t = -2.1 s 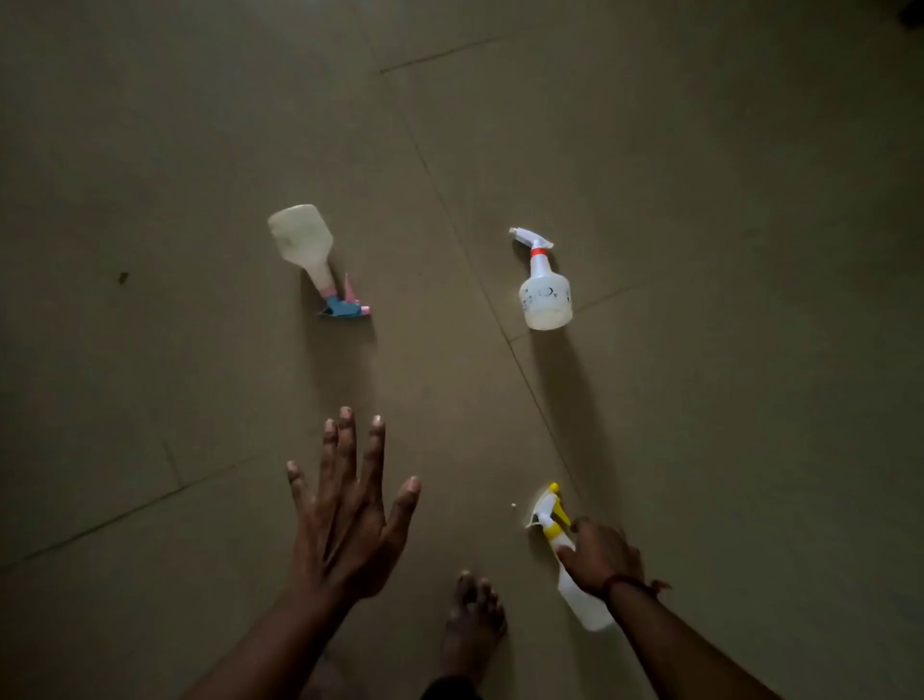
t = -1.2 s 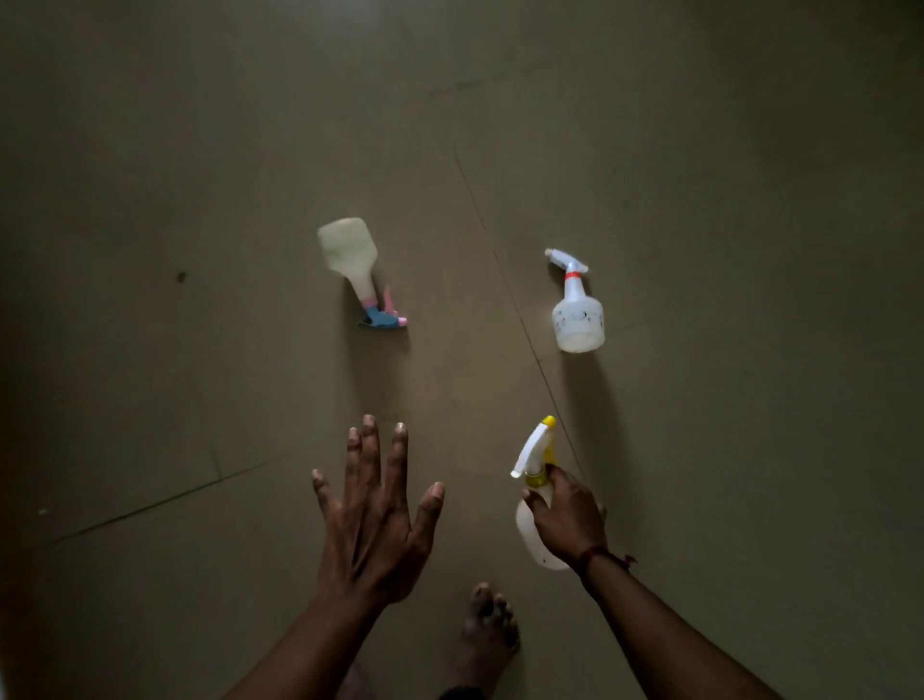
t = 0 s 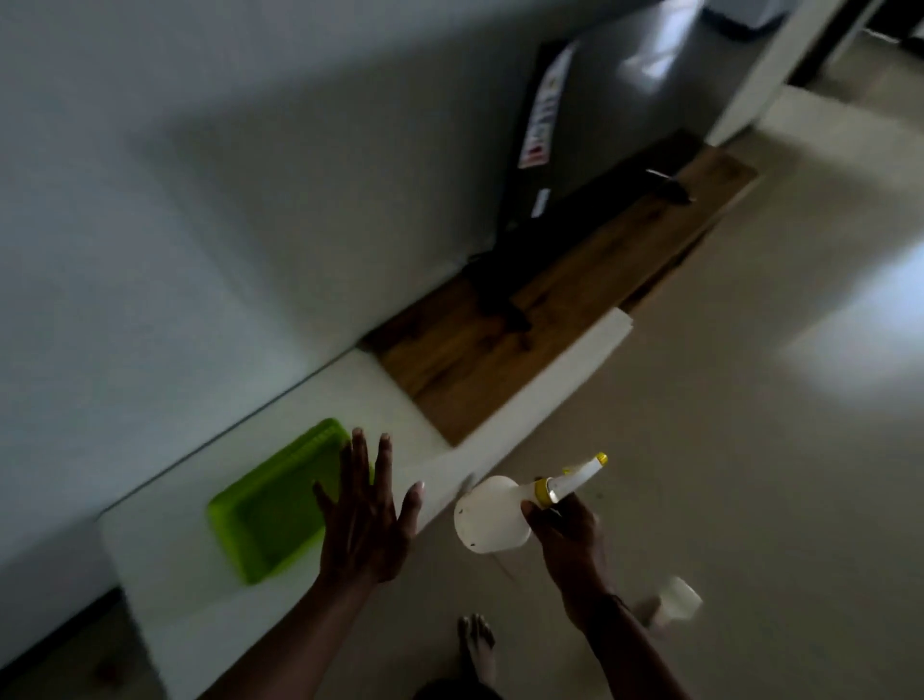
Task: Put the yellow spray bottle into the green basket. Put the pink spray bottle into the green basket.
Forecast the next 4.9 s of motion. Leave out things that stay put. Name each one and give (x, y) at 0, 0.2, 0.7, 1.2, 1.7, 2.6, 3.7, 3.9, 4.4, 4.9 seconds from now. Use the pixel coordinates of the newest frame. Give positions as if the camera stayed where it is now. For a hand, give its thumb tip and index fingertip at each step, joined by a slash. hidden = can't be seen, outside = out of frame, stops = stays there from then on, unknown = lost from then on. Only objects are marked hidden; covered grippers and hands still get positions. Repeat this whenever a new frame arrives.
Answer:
spray bottle with yellow nozzle: (505, 509) (426, 499) (277, 513) (246, 511) (240, 511) (248, 510) stops
left hand: (415, 484)/(380, 436) (331, 514)/(285, 480) (233, 581)/(150, 568) (202, 570)/(126, 561) (202, 562)/(128, 548) (347, 547)/(281, 534) (713, 627)/(693, 567) (683, 601)/(667, 550) (634, 585)/(620, 542) (640, 585)/(626, 542)
right hand: (526, 509)/(531, 485) (437, 502)/(436, 471) (282, 520)/(281, 489) (231, 521)/(231, 498) (231, 525)/(229, 505) (413, 501)/(413, 466) (753, 676)/(742, 644) (710, 631)/(698, 619) (666, 652)/(680, 647) (672, 605)/(671, 595)

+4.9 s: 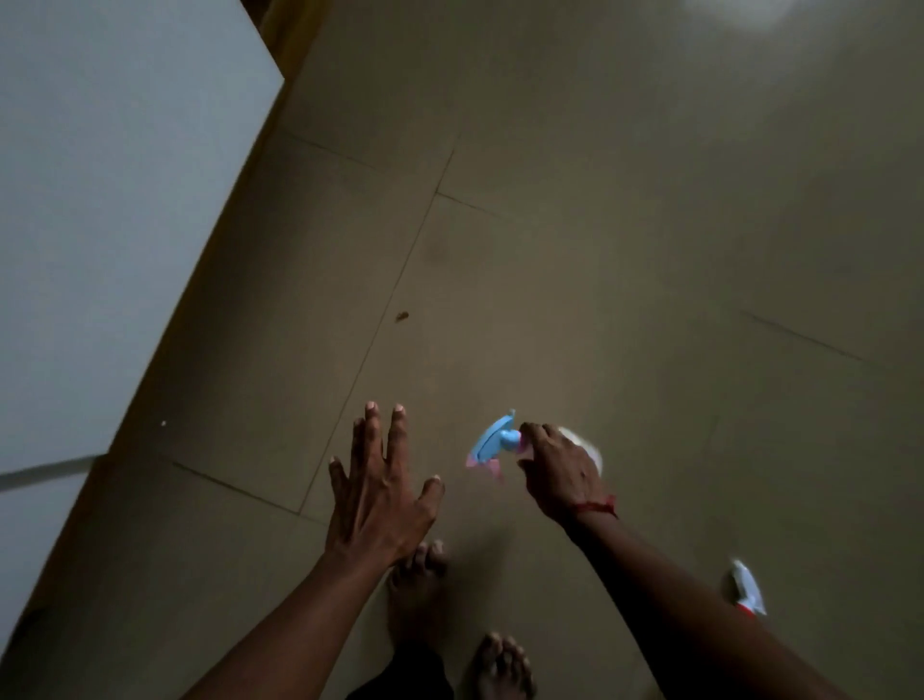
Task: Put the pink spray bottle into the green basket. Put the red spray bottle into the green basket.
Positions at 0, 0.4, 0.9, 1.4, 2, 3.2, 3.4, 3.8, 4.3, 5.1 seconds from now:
spray bottle with pink and blue head: (556, 445) (544, 533) hidden hidden outside outside stops
white spray bottle with red collar: (749, 599) (749, 599) (749, 599) (749, 599) (749, 599) (749, 599) (749, 599) (749, 599) (749, 599) (716, 676)
left hand: (436, 476)/(392, 405) (368, 536)/(303, 434) unknown
right hand: (527, 458)/(526, 439) (552, 524)/(570, 477) unknown

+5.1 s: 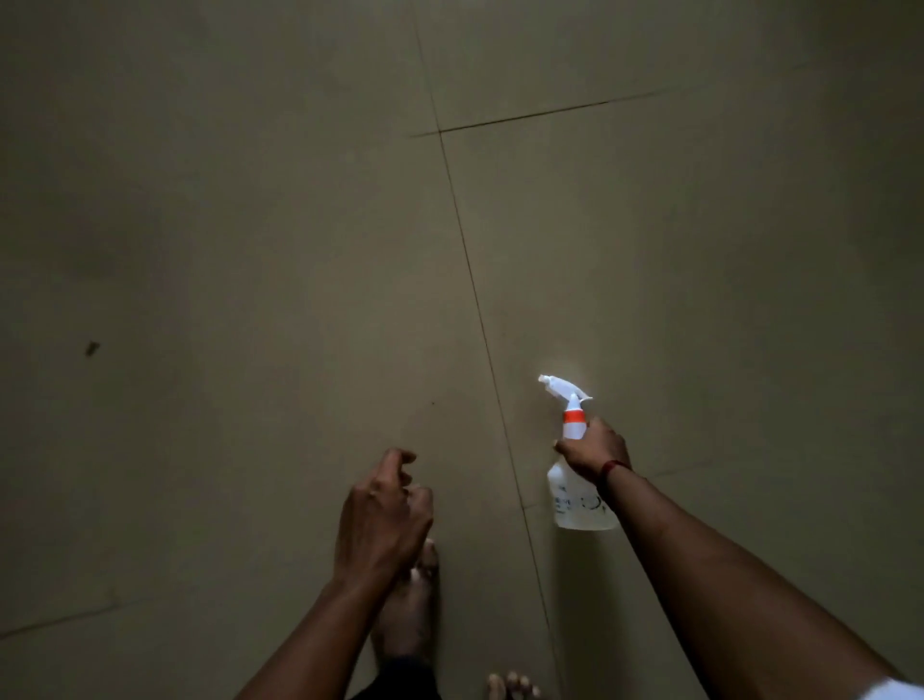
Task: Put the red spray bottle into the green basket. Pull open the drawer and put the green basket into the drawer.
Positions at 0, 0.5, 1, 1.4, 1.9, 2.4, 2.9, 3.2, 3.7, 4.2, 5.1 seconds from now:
white spray bottle with red collar: (579, 479) outside hidden hidden hidden hidden hidden hidden hidden hidden hidden
left hand: (418, 488)/(413, 457) (331, 661)/(306, 569) unknown
right hand: (556, 442)/(573, 437) (537, 568)/(541, 550) unknown

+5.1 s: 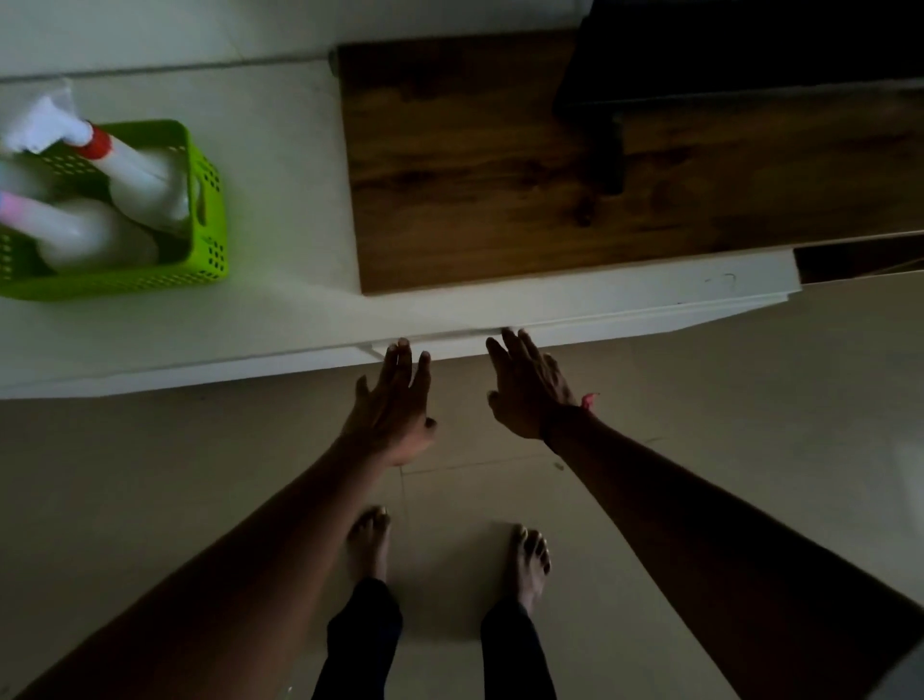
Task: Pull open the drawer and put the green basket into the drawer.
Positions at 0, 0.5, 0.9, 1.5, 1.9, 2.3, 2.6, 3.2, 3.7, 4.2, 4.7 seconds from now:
spray bottle with yellow nozzle: (20, 176) (20, 176) (20, 176) (20, 176) (20, 176) (20, 176) (20, 176) (20, 176) (20, 176) (20, 176) (130, 342)
spray bottle with pink and blue head: (79, 231) (79, 231) (79, 231) (79, 231) (79, 231) (79, 231) (79, 231) (79, 231) (79, 231) (79, 231) (209, 382)
white spray bottle with red collar: (141, 176) (141, 176) (141, 176) (141, 176) (141, 176) (141, 176) (141, 176) (141, 176) (141, 176) (141, 176) (272, 318)
green plastic basket: (101, 217) (101, 217) (101, 217) (101, 217) (101, 217) (101, 217) (101, 217) (101, 217) (85, 217) (113, 251) (219, 358)
white drawer: (580, 328) (582, 328) (581, 340) (582, 365) (579, 388) (581, 402) (585, 400) (602, 414) stops
left hand: (434, 419)/(419, 345) (456, 431)/(437, 349) (462, 451)/(442, 384) (452, 479)/(430, 401) (449, 534)/(417, 451) (454, 569)/(425, 483) (450, 575)/(424, 487) (336, 478)/(325, 423) outside outside (107, 408)/(99, 394)
right hand: (494, 389)/(495, 333) (502, 407)/(501, 331) (509, 421)/(501, 350) (525, 464)/(514, 389) (539, 513)/(521, 436) (541, 552)/(527, 467) (542, 555)/(528, 470) (389, 441)/(401, 381) (148, 221)/(206, 217) (200, 306)/(210, 282) (336, 396)/(328, 384)

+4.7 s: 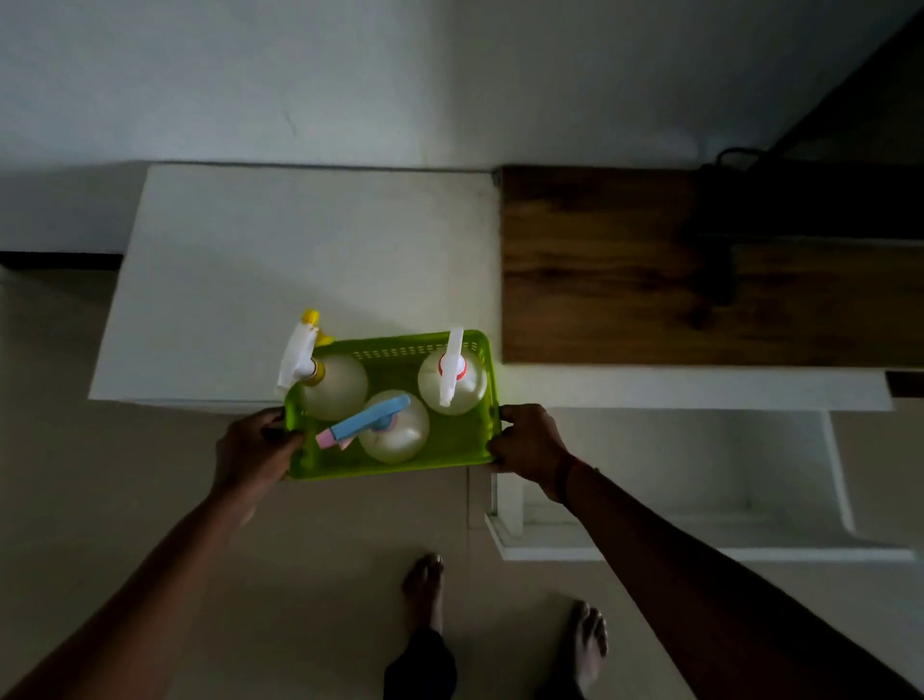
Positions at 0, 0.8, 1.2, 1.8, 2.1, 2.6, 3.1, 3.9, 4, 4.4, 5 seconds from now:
spray bottle with yellow nozzle: (328, 381) (554, 460) (601, 454) (594, 451) (584, 446) (579, 440) (608, 441) (608, 441) (608, 441) hidden hidden
spray bottle with pink and blue head: (390, 424) (620, 513) (662, 504) (643, 491) (630, 480) (621, 475) (651, 474) (651, 474) (651, 474) (651, 474) hidden
white spray bottle with red collar: (452, 378) (716, 480) (769, 480) (733, 463) (710, 449) (707, 449) (788, 469) (788, 469) (788, 469) (788, 469) hidden
green plastic basket: (393, 404) (635, 498) (691, 492) (674, 478) (659, 466) (657, 464) (716, 473) (716, 473) (716, 473) (716, 473) hidden
white drawer: (686, 494) (686, 494) (686, 494) (686, 494) (686, 494) (686, 494) (686, 494) (675, 494) (675, 486) (669, 449) (666, 419)
left hand: (313, 435)/(301, 422) (523, 518)/(528, 497) (574, 505)/(574, 489) (564, 489)/(569, 486) (562, 479)/(559, 480) (556, 476)/(551, 468) (600, 491)/(583, 465) (610, 624)/(585, 544) (611, 613)/(583, 533) (598, 551)/(578, 469) (602, 492)/(583, 427)
right hand: (496, 451)/(486, 439) (721, 551)/(698, 520) (752, 528)/(736, 497) (710, 507)/(707, 496) (694, 492)/(697, 491) (684, 490)/(685, 485) (707, 507)/(698, 488) (681, 597)/(683, 532) (688, 589)/(682, 522) (678, 533)/(678, 468) (671, 473)/(682, 426)

